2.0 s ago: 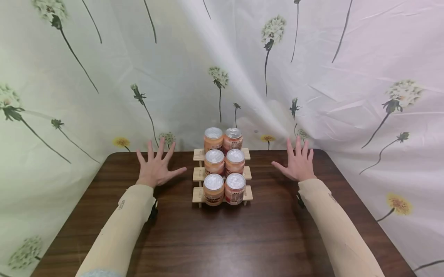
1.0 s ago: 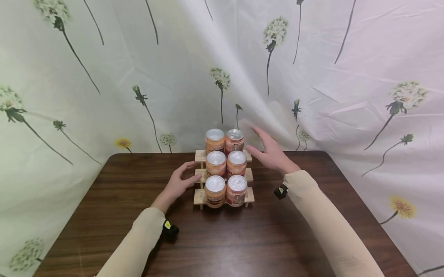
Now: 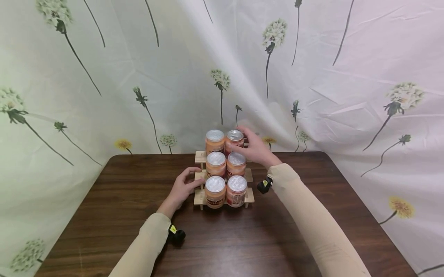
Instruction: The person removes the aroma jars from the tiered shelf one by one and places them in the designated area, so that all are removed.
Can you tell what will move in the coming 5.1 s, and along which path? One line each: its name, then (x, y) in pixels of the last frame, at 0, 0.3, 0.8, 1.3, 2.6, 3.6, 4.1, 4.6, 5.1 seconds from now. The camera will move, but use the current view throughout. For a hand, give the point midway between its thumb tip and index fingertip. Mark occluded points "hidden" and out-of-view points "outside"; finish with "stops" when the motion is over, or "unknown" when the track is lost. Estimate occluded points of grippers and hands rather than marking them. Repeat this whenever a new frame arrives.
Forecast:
orange-red can with shiny silver top: (234, 141) (234, 141) (237, 141) (249, 139) (263, 161) (260, 168) stops
right hand: (223, 138) (222, 139) (224, 138) (238, 135) (252, 156) (251, 163) (251, 158) (242, 140) (224, 135)

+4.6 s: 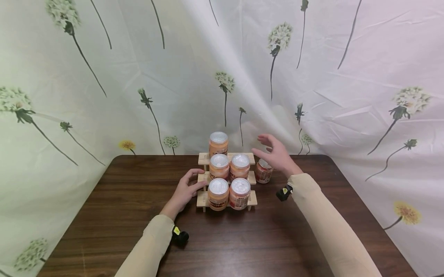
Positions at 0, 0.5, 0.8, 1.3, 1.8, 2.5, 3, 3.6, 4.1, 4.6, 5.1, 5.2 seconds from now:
orange can with dark lettering: (219, 143) (219, 143) (219, 143) (219, 143) (219, 143) (219, 143) (223, 139) (240, 136) (254, 137) (267, 141) (277, 146) (280, 147)
right hand: (246, 142) (228, 137) (220, 138) (211, 139) (208, 139) (209, 140) (214, 135) (231, 129) (245, 130) (257, 133) (267, 138) (271, 139)

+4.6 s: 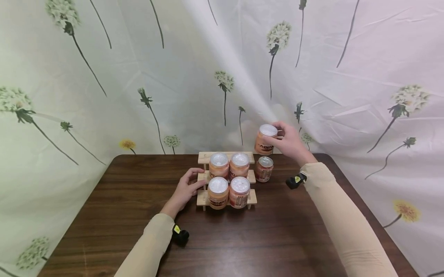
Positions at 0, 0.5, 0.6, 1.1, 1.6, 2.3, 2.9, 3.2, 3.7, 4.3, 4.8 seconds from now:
orange can with dark lettering: (266, 139) (276, 144) (279, 145) (286, 152) (286, 160) (283, 169) (283, 171) (279, 169) stops
right hand: (256, 132) (266, 137) (270, 138) (278, 144) (278, 154) (275, 163) (275, 164) (276, 162) (264, 153) (237, 158) (228, 160)

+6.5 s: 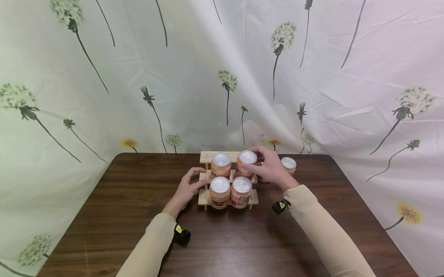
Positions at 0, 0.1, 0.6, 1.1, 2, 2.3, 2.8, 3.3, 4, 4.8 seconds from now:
orange can with silver top: (246, 163) (247, 163) (259, 159) (271, 160) (275, 173) (273, 178) (271, 184) stops
right hand: (235, 159) (237, 158) (250, 153) (262, 153) (267, 166) (264, 172) (261, 178) (262, 181) (261, 179) (239, 157)

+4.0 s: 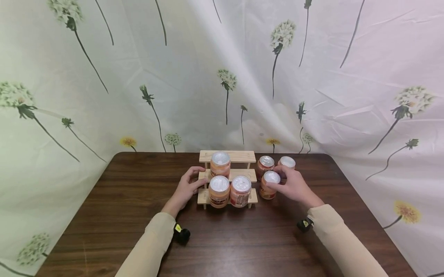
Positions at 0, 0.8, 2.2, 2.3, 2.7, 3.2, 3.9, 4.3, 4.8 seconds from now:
orange can with silver top: (220, 163) (220, 163) (220, 163) (220, 163) (222, 164) (231, 160) (254, 158) (268, 162) (284, 162)
right hand: (260, 178) (238, 156) (208, 160) (208, 161) (209, 162) (219, 155) (242, 154) (255, 156) (273, 156)

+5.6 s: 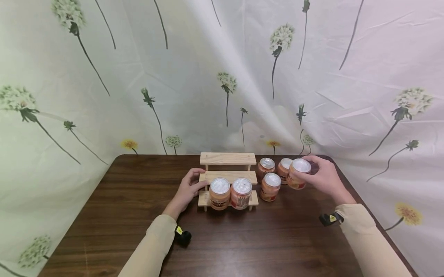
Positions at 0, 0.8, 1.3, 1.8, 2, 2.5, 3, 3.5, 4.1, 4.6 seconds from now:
orange can with silver top: (298, 174) (290, 186) stops
right hand: (286, 168) (279, 180) (280, 181) (280, 180) (280, 179) (278, 170) (250, 179) (234, 188) stops

